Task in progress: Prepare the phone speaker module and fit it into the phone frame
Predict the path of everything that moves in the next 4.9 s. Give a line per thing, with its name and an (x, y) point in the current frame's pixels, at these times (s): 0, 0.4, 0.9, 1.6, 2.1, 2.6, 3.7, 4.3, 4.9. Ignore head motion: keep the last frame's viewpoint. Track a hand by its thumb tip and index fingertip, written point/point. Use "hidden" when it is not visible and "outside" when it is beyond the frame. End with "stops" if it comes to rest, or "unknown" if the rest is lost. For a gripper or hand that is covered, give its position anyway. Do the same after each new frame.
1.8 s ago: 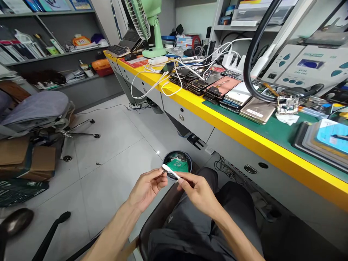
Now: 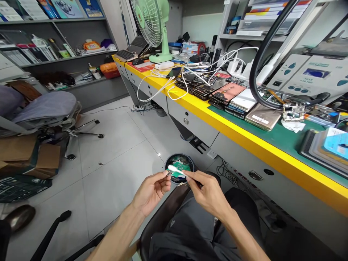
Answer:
white toothbrush: (182, 173) (180, 179) (179, 180) (180, 180) (183, 175) (180, 182) (190, 191) (178, 188) (187, 184)
right hand: (190, 178)/(182, 171) (185, 183)/(177, 176) (183, 183)/(175, 178) (183, 184)/(175, 179) (187, 180)/(179, 174) (185, 183)/(177, 177) (186, 185)/(180, 182) (176, 190)/(171, 183) (187, 192)/(180, 182)

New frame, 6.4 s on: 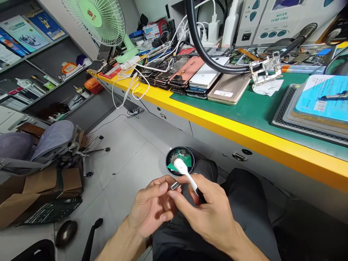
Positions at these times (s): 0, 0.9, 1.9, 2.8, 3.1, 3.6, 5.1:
white toothbrush: (193, 184) (227, 174) (190, 177) (176, 174) (166, 181) (165, 176) (156, 192)
small phone speaker module: (175, 186) (211, 170) (174, 174) (152, 179) (148, 177) (147, 182) hidden
left hand: (169, 183)/(176, 182) (208, 167)/(217, 179) (172, 170)/(179, 180) (155, 181)/(154, 180) (153, 181)/(154, 181) (147, 184)/(149, 185) (140, 185)/(143, 185)
right hand: (176, 191)/(174, 183) (219, 174)/(212, 174) (178, 179)/(172, 176) (177, 178)/(173, 189) (169, 184)/(173, 198) (166, 181)/(166, 192) (158, 195)/(160, 217)

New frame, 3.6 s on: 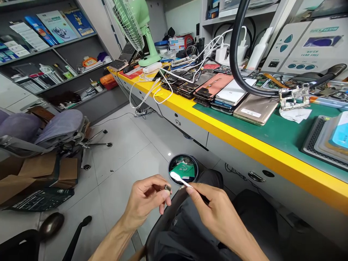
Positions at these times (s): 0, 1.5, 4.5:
white toothbrush: (186, 185) (179, 201) (198, 187)
left hand: (169, 190)/(170, 192) (164, 191)/(167, 191) (163, 189)/(162, 204)
right hand: (189, 190)/(185, 202) (184, 204)/(181, 228) (204, 193)/(203, 206)

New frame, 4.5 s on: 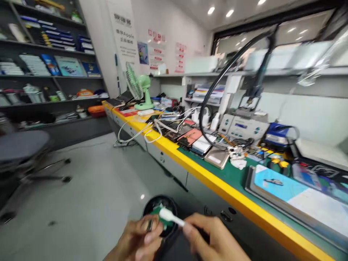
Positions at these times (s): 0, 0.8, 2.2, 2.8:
white toothbrush: (179, 222) (165, 234) (188, 234) (192, 234)
small phone speaker module: (150, 225) (141, 236) (167, 241) (170, 237)
left hand: (150, 224)/(148, 242) (140, 234)/(143, 246) (163, 247)/(167, 236) (166, 245)/(171, 235)
right hand: (184, 225)/(183, 244) (172, 229)/(168, 240) (172, 234)/(186, 258) (175, 234)/(181, 252)

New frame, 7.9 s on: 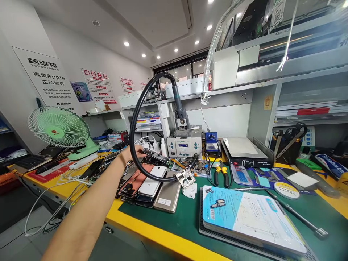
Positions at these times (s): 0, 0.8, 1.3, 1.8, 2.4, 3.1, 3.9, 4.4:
open phone frame: (142, 154) (81, 194) outside outside hidden hidden hidden hidden
left hand: (146, 142)/(147, 143) (55, 185)/(61, 185) outside outside outside unknown

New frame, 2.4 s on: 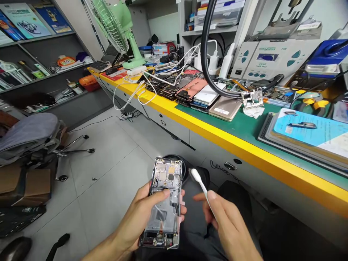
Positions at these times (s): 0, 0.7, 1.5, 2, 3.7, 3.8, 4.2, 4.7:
white toothbrush: (205, 191) (158, 175) (177, 177) (176, 188) (175, 187) (177, 183) (175, 182) (169, 185)
open phone frame: (164, 203) (130, 212) (136, 206) (144, 209) (141, 222) (140, 223) (138, 225) (137, 225)
left hand: (172, 188)/(174, 184) (140, 195)/(145, 188) (140, 202)/(148, 203) (144, 208)/(154, 211) (151, 210)/(157, 201) (150, 209)/(155, 200) (149, 210)/(155, 200) (148, 212)/(155, 206)
right hand: (206, 191)/(194, 203) (166, 177)/(162, 179) (179, 181)/(177, 184) (177, 186)/(178, 200) (187, 190)/(181, 194) (186, 186)/(179, 188) (184, 184)/(177, 185) (182, 183)/(173, 186)

